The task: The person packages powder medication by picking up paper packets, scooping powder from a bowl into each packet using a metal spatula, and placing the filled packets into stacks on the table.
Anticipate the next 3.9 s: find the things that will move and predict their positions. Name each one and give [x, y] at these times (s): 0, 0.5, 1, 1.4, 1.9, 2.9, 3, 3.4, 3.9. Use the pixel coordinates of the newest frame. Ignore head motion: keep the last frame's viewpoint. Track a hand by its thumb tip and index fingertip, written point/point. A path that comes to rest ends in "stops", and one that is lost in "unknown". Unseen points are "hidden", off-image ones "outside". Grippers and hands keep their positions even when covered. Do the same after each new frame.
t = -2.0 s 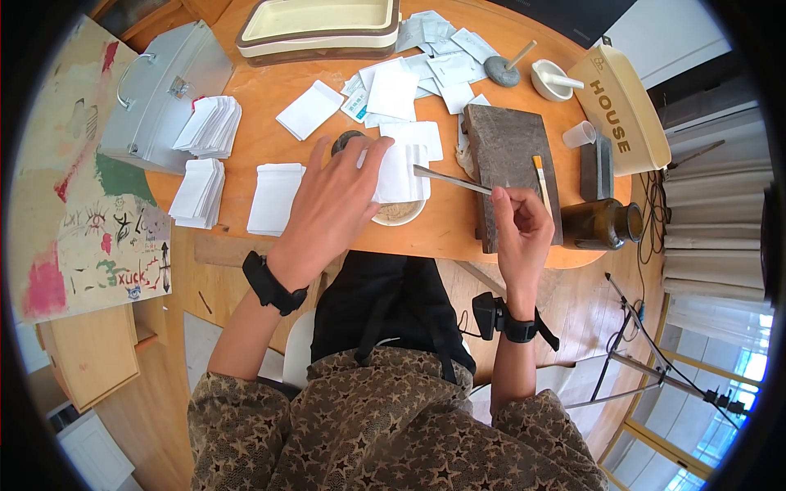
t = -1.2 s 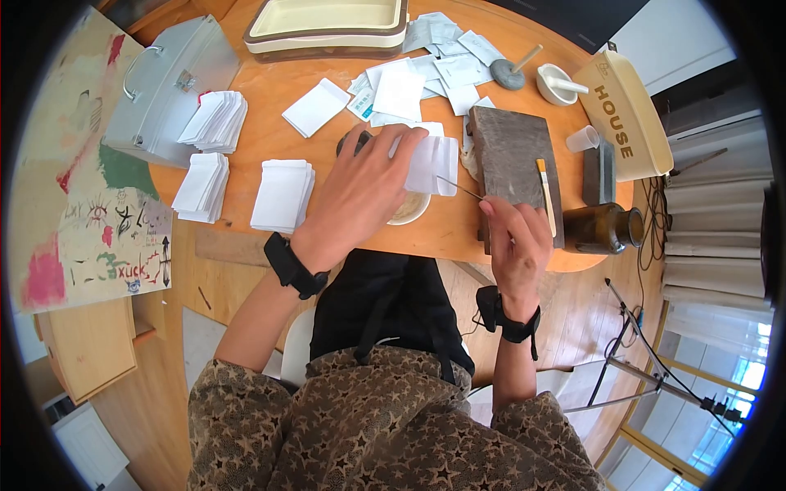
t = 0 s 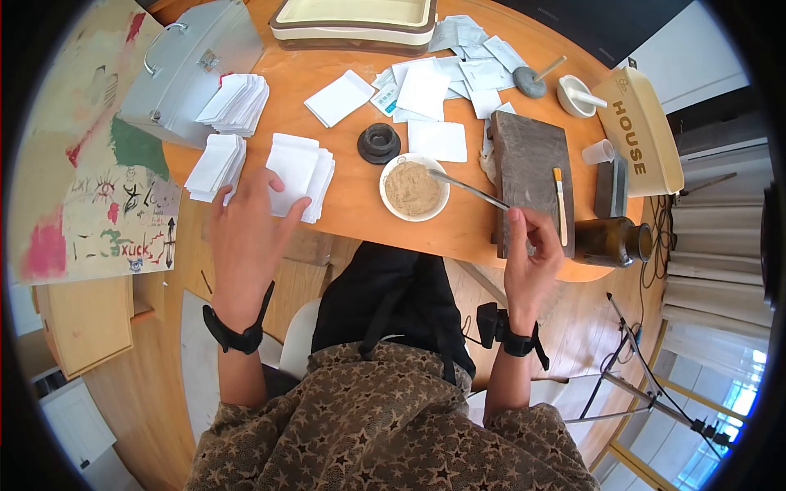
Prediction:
white paper packet: [291, 169] [304, 182] stops
left hand: [297, 204]/[272, 190] [296, 215]/[283, 211] [289, 210]/[280, 204] [284, 203]/[276, 197] [290, 199]/[278, 193] [274, 132]/[268, 155] [281, 122]/[275, 140] [336, 91]/[313, 93] [341, 112]/[323, 95]
right hand: [513, 212]/[513, 215] [496, 214]/[500, 217] [490, 209]/[495, 214] stops

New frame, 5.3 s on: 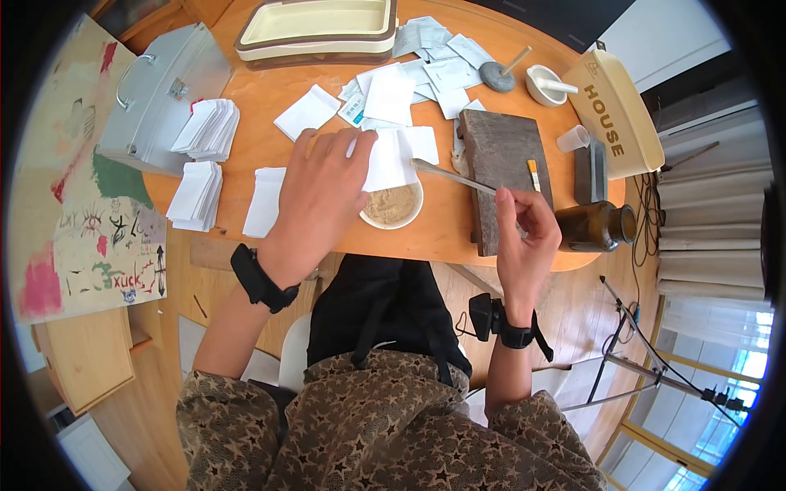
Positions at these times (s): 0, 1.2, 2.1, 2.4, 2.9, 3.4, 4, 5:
metal spatula: [462, 180] [461, 185] [477, 176] [462, 187] [447, 196] [442, 202] stops
white paper packet: [382, 161] [410, 167] [371, 149] [270, 163] [271, 206] stops
left hand: [356, 190]/[372, 135] [378, 190]/[404, 135] [359, 181]/[355, 111] [276, 193]/[251, 142] [283, 227]/[256, 203] [285, 230]/[258, 208] [290, 224]/[267, 203] [282, 136]/[263, 119]
right hand: [501, 193]/[500, 200] [487, 199]/[492, 200] [518, 199]/[518, 201] [502, 204]/[503, 207] [484, 210]/[486, 213] [474, 210]/[477, 214] stops

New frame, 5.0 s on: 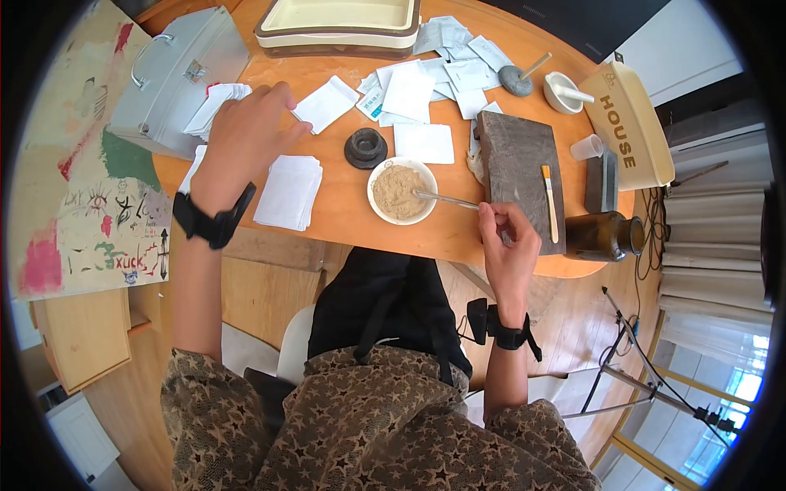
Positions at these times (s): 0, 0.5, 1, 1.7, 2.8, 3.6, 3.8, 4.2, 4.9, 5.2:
metal spatula: [456, 201] [458, 206] [461, 206] [478, 199] [476, 193] [481, 180] [485, 181] [461, 194] stops
white paper packet: [325, 104] [325, 104] [332, 97] [368, 131] [419, 178] [414, 156] [363, 152] [281, 181] [293, 193] [293, 193]
left hand: [300, 124]/[282, 106] [326, 124]/[311, 101] [320, 124]/[313, 96] [344, 157]/[354, 112] [377, 200]/[406, 146] [389, 193]/[401, 131] [350, 187]/[345, 126] [284, 208]/[259, 189] [287, 218]/[277, 217] [281, 210]/[271, 208]
right hand: [484, 207]/[487, 215] [487, 211]/[491, 221] [489, 213]/[492, 221] [511, 212]/[510, 218] [511, 204]/[509, 213] [519, 208]/[523, 208] [523, 208]/[525, 208] [497, 209]/[499, 210] [489, 208]/[491, 214] [484, 203]/[488, 211]

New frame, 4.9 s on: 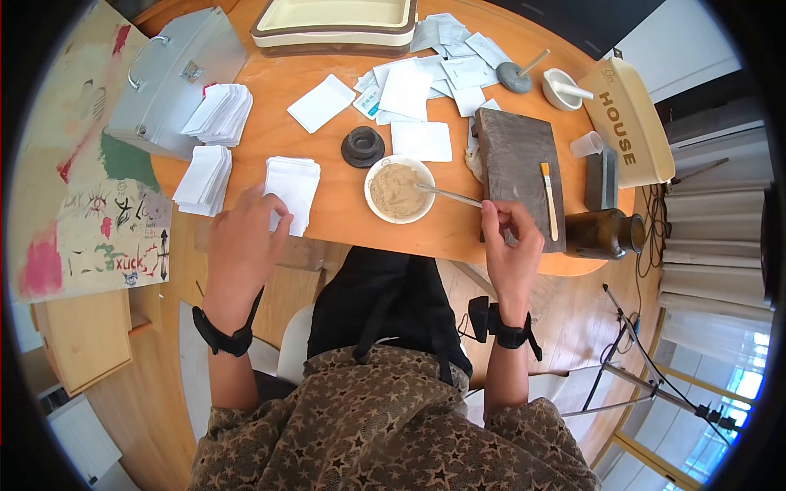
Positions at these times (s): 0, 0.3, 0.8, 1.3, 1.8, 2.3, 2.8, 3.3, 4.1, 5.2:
metal spatula: [457, 196] [454, 194] [450, 195] [451, 195] [454, 199] [455, 200] [456, 200] [460, 199] [475, 186] [470, 191]
white paper packet: [321, 103] [321, 103] [321, 103] [321, 103] [321, 103] [321, 103] [326, 97] [326, 104] [386, 165] [411, 180]
left hand: [284, 218]/[273, 217] [278, 210]/[268, 208] [269, 201]/[259, 197] [268, 172]/[259, 160] [313, 121]/[301, 106] [321, 128]/[307, 109] [318, 126]/[304, 106] [311, 132]/[305, 103] [349, 191]/[362, 153] [368, 206]/[384, 162]
right hand: [487, 205]/[490, 212] [482, 201]/[486, 209] [479, 201]/[483, 209] [480, 201]/[483, 209] [484, 205]/[488, 213] [482, 208]/[486, 216] [484, 208]/[487, 216] [488, 208]/[491, 216] [515, 203]/[514, 210] [506, 203]/[505, 209]

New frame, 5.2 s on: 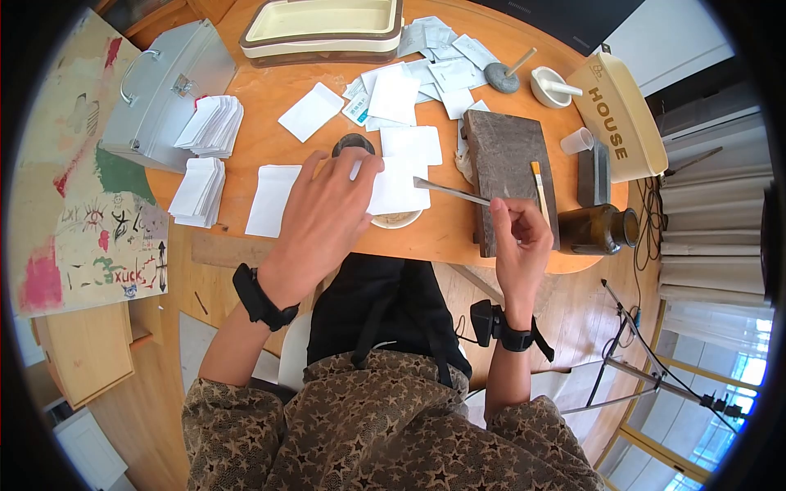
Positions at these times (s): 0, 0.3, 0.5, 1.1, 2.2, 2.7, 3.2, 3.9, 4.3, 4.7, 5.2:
metal spatula: [459, 194] [455, 210] [460, 205] [468, 188] [445, 199] [440, 197] [438, 197] [440, 198] [446, 199] stops
white paper packet: [398, 185] [407, 183] [405, 180] [272, 172] [275, 200] stops
left hand: [359, 212]/[373, 168] [373, 212]/[388, 152] [375, 211]/[388, 150] [283, 213]/[262, 181] [286, 246]/[268, 220] [283, 240]/[260, 209] [280, 213]/[255, 181] [301, 140]/[288, 117] [315, 131]/[301, 110] [312, 135]/[300, 110] [306, 133]/[295, 104]
right hand: [496, 203]/[495, 210] [472, 224]/[477, 216] [479, 222]/[484, 217] [505, 208]/[507, 209] [474, 206]/[478, 211] [467, 204]/[472, 209] [468, 205]/[472, 209] [470, 207]/[472, 211] [476, 207]/[479, 213] stops

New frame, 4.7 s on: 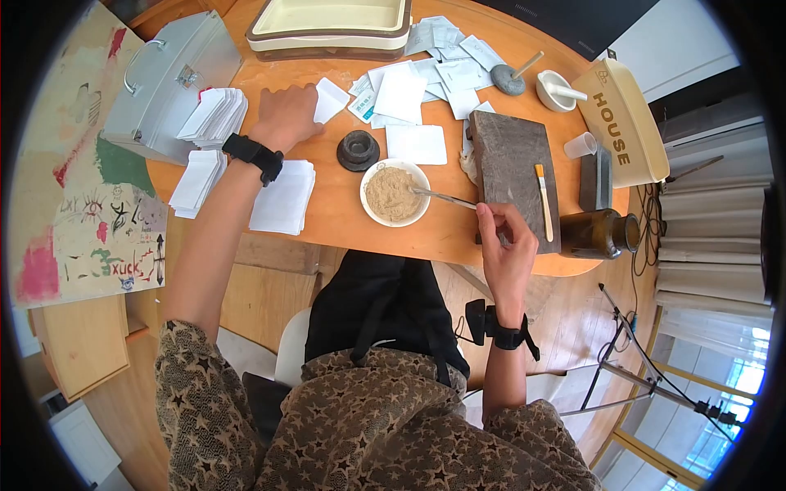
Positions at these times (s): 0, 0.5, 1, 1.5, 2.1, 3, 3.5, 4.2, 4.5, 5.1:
metal spatula: [452, 199] [454, 199] [468, 189] [465, 184] [458, 191] [461, 193] [451, 202] [450, 196] stops
white paper packet: [328, 101] [325, 102] [370, 130] [408, 175] [412, 170] [276, 168] [286, 194] stops
left hand: [317, 130]/[306, 105] [311, 129]/[301, 99] [343, 160]/[347, 114] [365, 202]/[383, 149] [380, 199]/[396, 141] [280, 204]/[257, 164] [294, 227]/[267, 203] [293, 235]/[268, 212] [287, 225]/[260, 205] [287, 181]/[261, 159]
right hand: [481, 207]/[484, 215] [483, 209]/[485, 215] [504, 205]/[503, 209] [500, 198]/[500, 204] [484, 211]/[491, 204] [495, 211]/[497, 212] [482, 213]/[484, 218] [479, 204]/[481, 211] stops

